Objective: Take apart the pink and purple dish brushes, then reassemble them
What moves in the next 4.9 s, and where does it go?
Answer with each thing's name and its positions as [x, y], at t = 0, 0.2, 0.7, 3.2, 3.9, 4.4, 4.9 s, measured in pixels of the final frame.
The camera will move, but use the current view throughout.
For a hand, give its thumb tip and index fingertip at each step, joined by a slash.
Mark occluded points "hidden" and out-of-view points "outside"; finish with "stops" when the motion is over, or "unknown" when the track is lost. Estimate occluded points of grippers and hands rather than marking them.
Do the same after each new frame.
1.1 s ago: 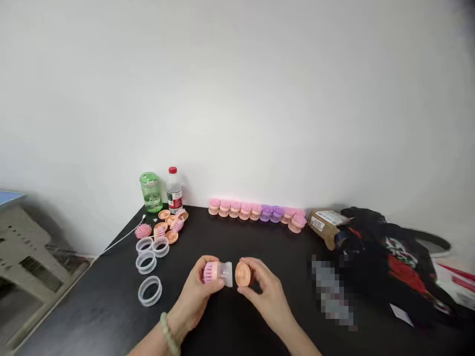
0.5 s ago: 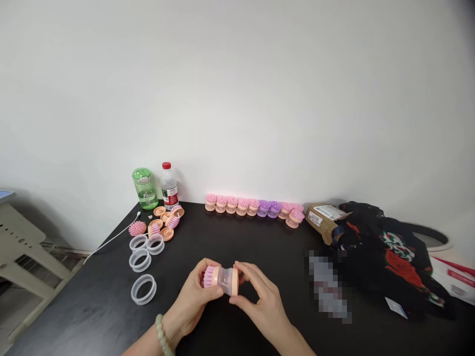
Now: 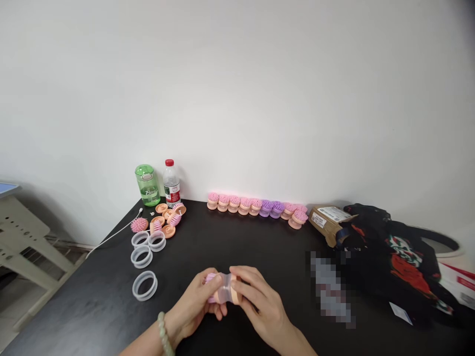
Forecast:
pink dish brush with clear body: [218, 288] [221, 291] [223, 282] [310, 219] [305, 220] stops
peach round cap: [235, 289] [236, 292] [238, 283] [305, 225] [301, 225] stops
left hand: [224, 272]/[224, 287] [224, 271]/[227, 292] [237, 302]/[223, 277] [215, 291]/[229, 269] unknown
right hand: [242, 291]/[229, 284] [235, 301]/[231, 282] [244, 287]/[233, 268] [283, 226]/[289, 222] [274, 228]/[277, 224] [264, 249]/[262, 242] [234, 287]/[229, 276]

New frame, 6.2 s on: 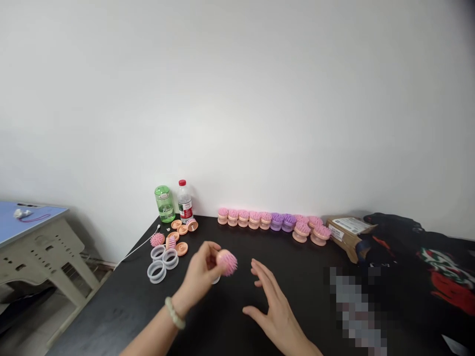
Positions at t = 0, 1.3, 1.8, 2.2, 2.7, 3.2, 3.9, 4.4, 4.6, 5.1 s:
pink bristle brush head: [226, 262] [247, 289] [248, 298] [248, 303] [251, 303] [256, 288] [252, 293] [248, 314] [239, 300] [220, 272]
clear plastic brush body ring: [215, 279] [232, 287] [231, 294] [231, 295] [234, 298] [240, 288] [237, 292] [233, 291] [232, 291] [228, 290]
peach round cap: [181, 248] [181, 248] [181, 248] [181, 248] [181, 248] [181, 248] [181, 248] [181, 248] [181, 248] [201, 251]
left hand: [224, 259]/[219, 250] [241, 301]/[241, 287] [240, 289]/[241, 301] [241, 290]/[242, 298] [243, 287]/[242, 304] [239, 296]/[239, 272] [244, 306]/[244, 291] [254, 320]/[253, 302] [256, 329]/[263, 317] [232, 294]/[228, 272]
right hand: [252, 302]/[248, 266] [243, 307]/[244, 274] [243, 314]/[241, 286] [238, 317]/[240, 291] [238, 313]/[241, 292] [246, 296]/[247, 282] [238, 304]/[246, 286] [236, 263]/[233, 257] [201, 264]/[196, 246] [202, 259]/[197, 243]

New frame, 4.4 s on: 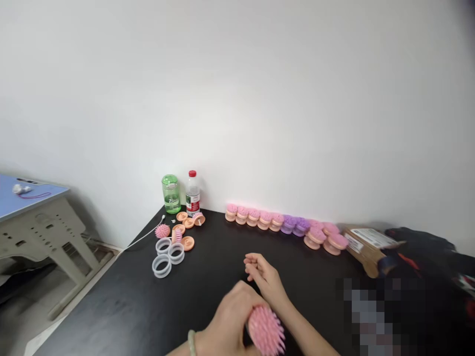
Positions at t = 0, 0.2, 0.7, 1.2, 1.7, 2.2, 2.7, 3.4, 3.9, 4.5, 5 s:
pink bristle brush head: [266, 329] [256, 313] [235, 278] [231, 275] [236, 283] [237, 288] [243, 295] [243, 295] [238, 285] [276, 265] [300, 230]
clear plastic brush body ring: [247, 300] [247, 300] [245, 301] [244, 286] [250, 293] [250, 296] [259, 305] [258, 312] [245, 293] [271, 270] [299, 236]
peach round cap: [187, 243] [187, 243] [207, 247] [256, 292] [261, 300] [260, 305] [268, 311] [264, 323] [250, 297] [267, 272] [296, 239]
left hand: [272, 337]/[271, 316] [276, 349]/[283, 335] [251, 307]/[242, 278] [246, 290]/[236, 272] [252, 296]/[246, 283] [257, 302]/[247, 291] [265, 322]/[246, 296] [262, 328]/[255, 292] [245, 302]/[241, 270] [241, 301]/[248, 274] [238, 302]/[250, 278]
right hand: [247, 266]/[243, 259] [207, 262]/[202, 242] [208, 256]/[203, 238] [258, 308]/[250, 278] [250, 309]/[259, 285] [253, 321]/[258, 286] [257, 331]/[260, 294] [260, 291]/[251, 311] [254, 297]/[250, 282] [270, 270]/[275, 258] [299, 235]/[304, 231]

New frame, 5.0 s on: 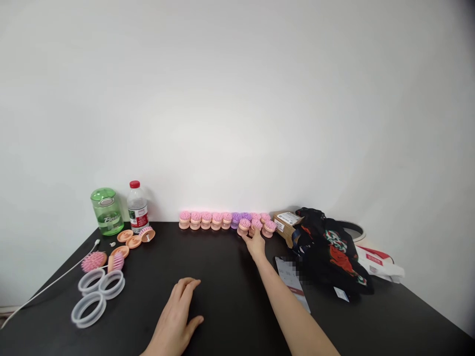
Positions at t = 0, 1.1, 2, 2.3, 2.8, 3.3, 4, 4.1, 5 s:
pink bristle brush head: [94, 261] hidden [143, 251] [143, 241] [215, 287] [219, 282] [225, 296] [220, 303] [217, 318]
clear plastic brush body ring: [88, 310] [88, 310] [88, 310] [88, 310] [88, 310] [127, 306] [208, 307] [205, 310] [201, 320]
left hand: [191, 314]/[201, 284] [113, 259]/[115, 251] [145, 253]/[153, 247] [153, 242]/[150, 235] [199, 295]/[200, 274] [132, 310]/[130, 288] [211, 324]/[208, 299] [218, 325]/[209, 306] [203, 302]/[208, 323]
right hand: [243, 229]/[247, 225] [218, 281]/[218, 272] [218, 280]/[214, 272] [215, 283]/[215, 260] [214, 297]/[209, 271] [217, 287]/[217, 268] [223, 306]/[221, 283] [218, 312]/[216, 289] [209, 334]/[213, 309]

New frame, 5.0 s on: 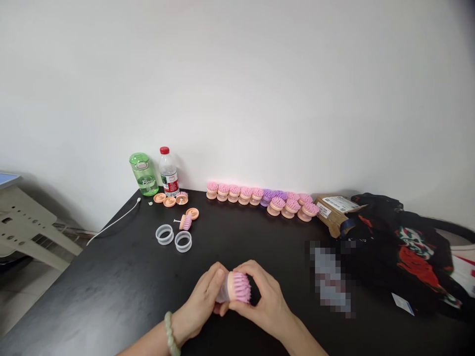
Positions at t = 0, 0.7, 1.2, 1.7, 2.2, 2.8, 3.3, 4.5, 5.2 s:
pink bristle brush head: [239, 287] [237, 285] [233, 285] [229, 284] [208, 271] [207, 279] [213, 287] [215, 294] [220, 289]
clear plastic brush body ring: [223, 289] [227, 286] [230, 296] [234, 308] [230, 266] [230, 279] [232, 288] [234, 297] [238, 298]
peach round cap: [192, 214] [192, 214] [192, 214] [213, 233] [245, 262] [240, 280] [241, 289] [243, 296] [246, 295]
left hand: [226, 269]/[229, 286] [239, 303]/[230, 288] unknown
right hand: [230, 296]/[235, 277] [234, 287]/[238, 286] [216, 202]/[216, 196] [219, 216]/[220, 210] [247, 272]/[255, 277] [238, 296]/[236, 263] [245, 293]/[235, 284] [238, 319]/[237, 282] [237, 314]/[241, 287]

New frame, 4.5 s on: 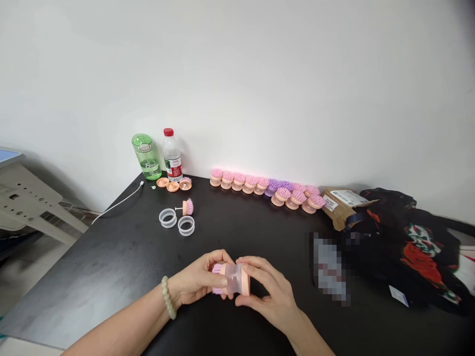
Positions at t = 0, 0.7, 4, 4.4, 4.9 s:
pink bristle brush head: [220, 278] [224, 273] [286, 196] stops
peach round cap: [173, 186] [173, 186] hidden [179, 194] [177, 186]
left hand: [232, 285]/[234, 271] [239, 297]/[237, 273] [192, 208]/[191, 200] [187, 206]/[186, 199] [197, 199]/[197, 196]
right hand: [240, 301]/[240, 267] [239, 296]/[243, 271] [240, 271]/[236, 275] [239, 272]/[236, 276] [241, 265]/[238, 260]

